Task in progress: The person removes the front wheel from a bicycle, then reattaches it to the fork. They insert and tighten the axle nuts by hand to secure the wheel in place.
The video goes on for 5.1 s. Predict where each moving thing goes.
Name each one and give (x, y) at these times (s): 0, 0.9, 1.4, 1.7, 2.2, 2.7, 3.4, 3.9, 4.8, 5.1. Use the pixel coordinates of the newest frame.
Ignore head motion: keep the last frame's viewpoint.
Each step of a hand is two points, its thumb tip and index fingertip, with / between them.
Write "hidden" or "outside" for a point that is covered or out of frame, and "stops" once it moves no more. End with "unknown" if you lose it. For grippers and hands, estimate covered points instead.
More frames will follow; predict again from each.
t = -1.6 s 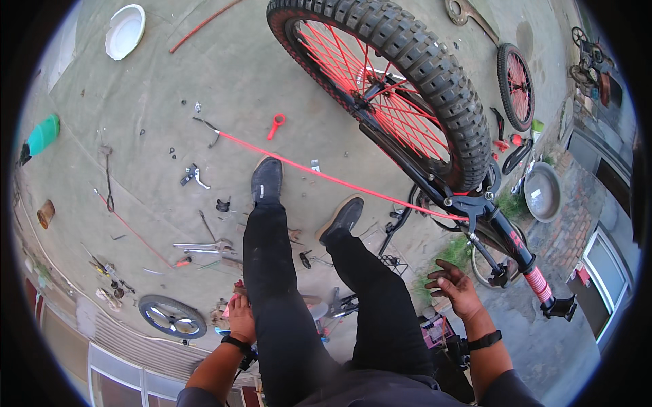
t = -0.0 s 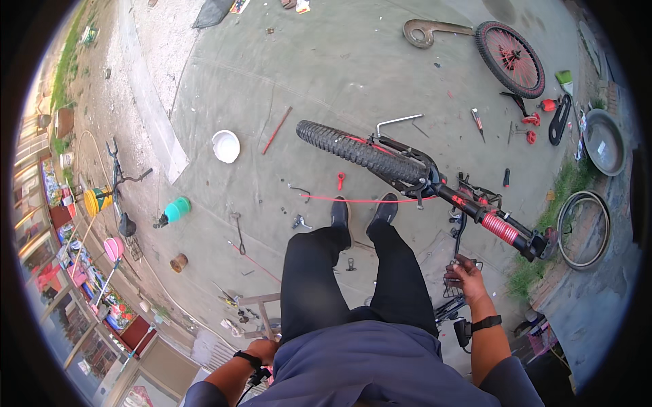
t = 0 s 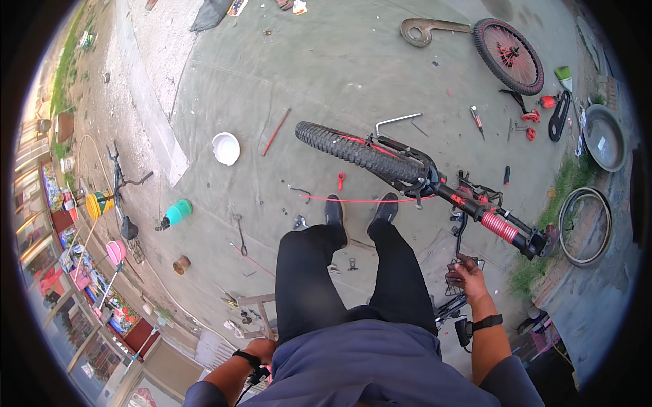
small wooden folding stool: (260, 315) (169, 219) (156, 176) (165, 153) (186, 86) (188, 82) (239, 48) (238, 117) (251, 112) (251, 112)
left hand: (278, 357)/(273, 351) (155, 256)/(155, 251) (138, 216)/(138, 209) (132, 193)/(135, 182) (139, 106)/(141, 99) (140, 92)/(140, 83) (171, 57)/(177, 52) (217, 90)/(224, 92) (270, 59)/(274, 57) (316, 28)/(325, 25)
right hand: (456, 266)/(457, 255) (340, 308)/(352, 303) (301, 310)/(308, 304) (285, 315)/(289, 310) (237, 287)/(241, 284) (225, 274)/(229, 270) (220, 251)/(222, 249) (240, 239)/(242, 241) (256, 220)/(257, 222) (251, 207)/(253, 208)

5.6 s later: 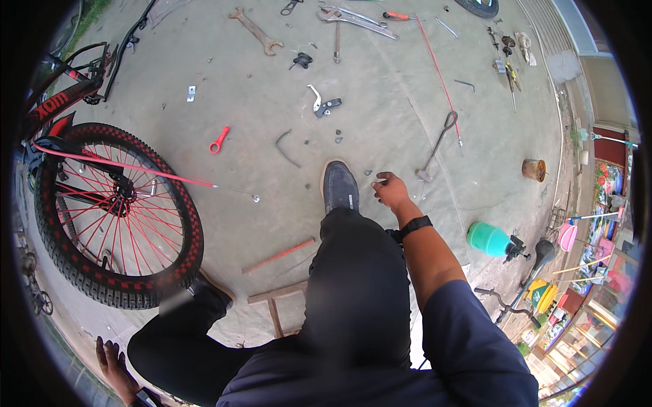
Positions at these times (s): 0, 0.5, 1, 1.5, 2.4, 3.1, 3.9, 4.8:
dull grey axle nut: (308, 186) (308, 186) (308, 186) (308, 186) (308, 186) (300, 185) (342, 140) outside
thin dark metal washer: (368, 172) (368, 173) (350, 140) hidden hidden hidden hidden hidden
left hand: (103, 347)/(98, 336) (97, 338)/(95, 332) (95, 341)/(95, 337) (98, 347)/(98, 341) (102, 349)/(101, 343) (105, 352)/(103, 347) (85, 330)/(83, 321) (117, 386)/(81, 357)
right hand: (372, 185)/(376, 178) (367, 176)/(375, 170) (347, 146)/(350, 144) (337, 137)/(343, 130) (332, 150)/(332, 147) (312, 190)/(308, 188) (341, 141)/(344, 141) (111, 401)/(112, 374)

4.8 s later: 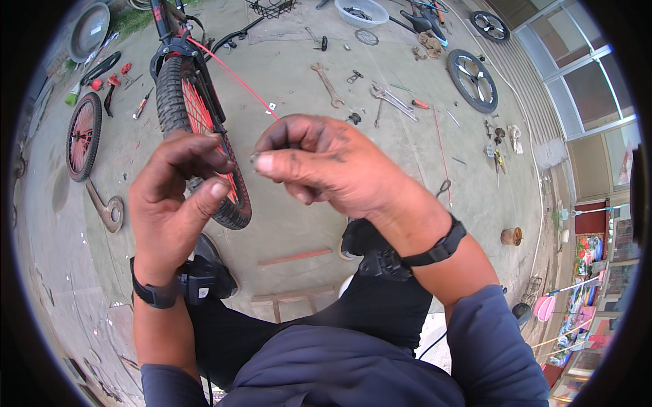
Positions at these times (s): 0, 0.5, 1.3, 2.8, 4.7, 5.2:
dull grey axle nut: (255, 159) (195, 195) (169, 175) (174, 172) hidden hidden
dark axle nut: hidden hidden (220, 186) (229, 170) hidden hidden
left hand: (227, 185)/(214, 138) (204, 209)/(193, 192) (170, 186)/(167, 170) (176, 184)/(173, 168) unknown
right hand: (258, 158)/(260, 159) (200, 189)/(195, 198) (224, 179)/(211, 176) (237, 168)/(216, 155) (368, 172)/(372, 169) (362, 173)/(366, 171)

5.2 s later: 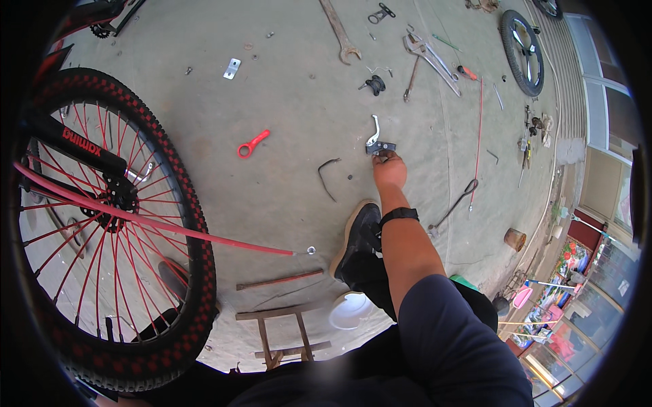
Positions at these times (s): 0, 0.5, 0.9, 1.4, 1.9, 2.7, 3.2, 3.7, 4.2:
right hand: (374, 158)/(380, 155) (383, 142)/(383, 146) unknown

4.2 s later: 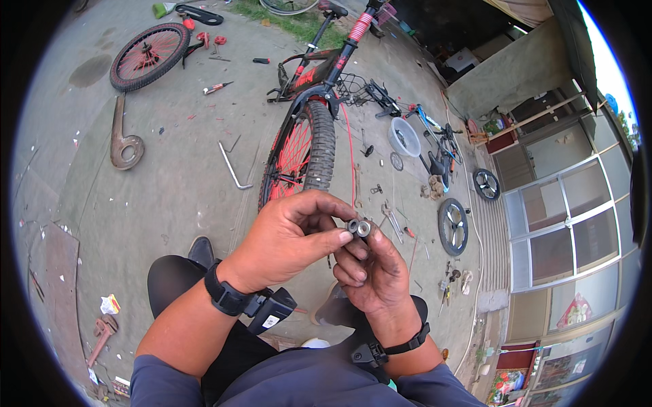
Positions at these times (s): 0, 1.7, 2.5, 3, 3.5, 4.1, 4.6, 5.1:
shiny silver axle nut: (364, 228) (356, 236) (361, 231) (339, 227) (251, 126) (256, 176) (260, 181) (263, 181)
left hand: (347, 237)/(351, 216) (343, 232)/(353, 225) (348, 228)/(352, 228) (345, 231)/(345, 235) (256, 129)/(257, 126) (255, 174)/(254, 180) (263, 174)/(260, 186) (265, 174)/(262, 188)
right hand: (380, 229)/(357, 233) (357, 248)/(378, 250) (361, 245)/(373, 235) (346, 243)/(355, 231) (355, 218)/(366, 218) (325, 222)/(325, 219) (316, 195)/(310, 191) (311, 199)/(303, 194)

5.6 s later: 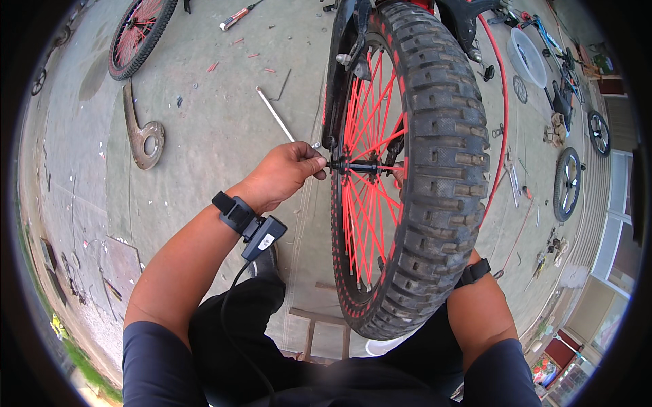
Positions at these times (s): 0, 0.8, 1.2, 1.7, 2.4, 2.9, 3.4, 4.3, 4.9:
shiny silver axle nut: (325, 164) (322, 165) (319, 164) (322, 164) (315, 164) (325, 164) (309, 167) (282, 213) (385, 350)
dark axle nut: hidden hidden hidden hidden hidden hidden hidden (454, 236) (468, 315)
left hand: (322, 160)/(323, 166) (321, 158)/(320, 175) (320, 155)/(319, 176) (321, 158)/(322, 166) (322, 161)/(321, 166) (323, 154)/(323, 172) (312, 164)/(310, 180) (288, 226)/(292, 211) (388, 361)/(387, 346)
right hand: (410, 170)/(395, 163) (403, 175)/(394, 163) (399, 175)/(392, 163) (405, 172)/(395, 161) (401, 174)/(394, 160) (407, 170)/(398, 162) (405, 167)/(396, 161) (466, 240)/(452, 214) (478, 316)/(476, 303)

